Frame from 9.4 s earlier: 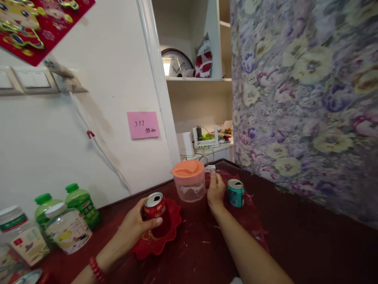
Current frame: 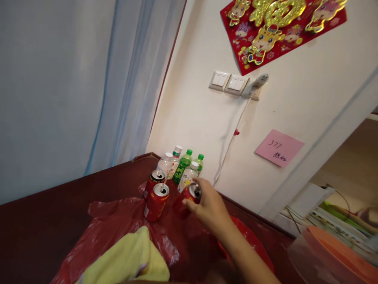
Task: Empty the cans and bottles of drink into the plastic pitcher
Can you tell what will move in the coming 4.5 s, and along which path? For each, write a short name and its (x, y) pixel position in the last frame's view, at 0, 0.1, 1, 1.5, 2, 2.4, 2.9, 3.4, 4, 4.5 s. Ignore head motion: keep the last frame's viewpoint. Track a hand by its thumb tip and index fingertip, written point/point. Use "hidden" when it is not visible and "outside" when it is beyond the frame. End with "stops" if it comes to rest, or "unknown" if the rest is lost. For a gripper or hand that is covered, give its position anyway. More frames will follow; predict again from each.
clear plastic pitcher with orange lid: (331, 260) (331, 260) (331, 260) (331, 260) (331, 266) (329, 265) (326, 264) (336, 273) (338, 282) (336, 283)
red drink can: (188, 200) (207, 195) (263, 247) (255, 237) (253, 235) (251, 233) (253, 230) (252, 228) (251, 230) (251, 233)
right hand: (188, 200)/(192, 180) (208, 195)/(212, 176) (262, 232)/(268, 212) outside outside outside outside outside outside outside

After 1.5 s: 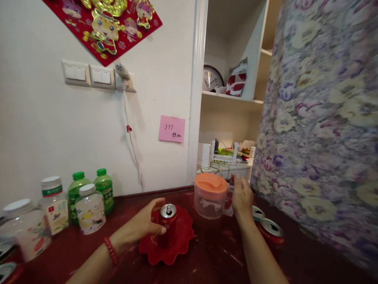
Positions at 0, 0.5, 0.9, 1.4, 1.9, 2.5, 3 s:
clear plastic pitcher with orange lid: (210, 200) (210, 201) (210, 201) (208, 202) (206, 208) (205, 214) (203, 217)
red drink can: (167, 225) (168, 223) (168, 222) (167, 219) (166, 217) (168, 219) (169, 222)
left hand: (163, 229)/(166, 201) (166, 233)/(173, 207) (169, 235)/(170, 207) (170, 231)/(171, 206) (170, 226)/(167, 206) (171, 232)/(167, 209) (172, 236)/(167, 212)
right hand: (236, 173)/(231, 176) (236, 187)/(232, 198) (236, 190)/(230, 201) (235, 188)/(231, 201) (228, 181)/(231, 195) (223, 181)/(229, 195) (217, 182)/(225, 193)

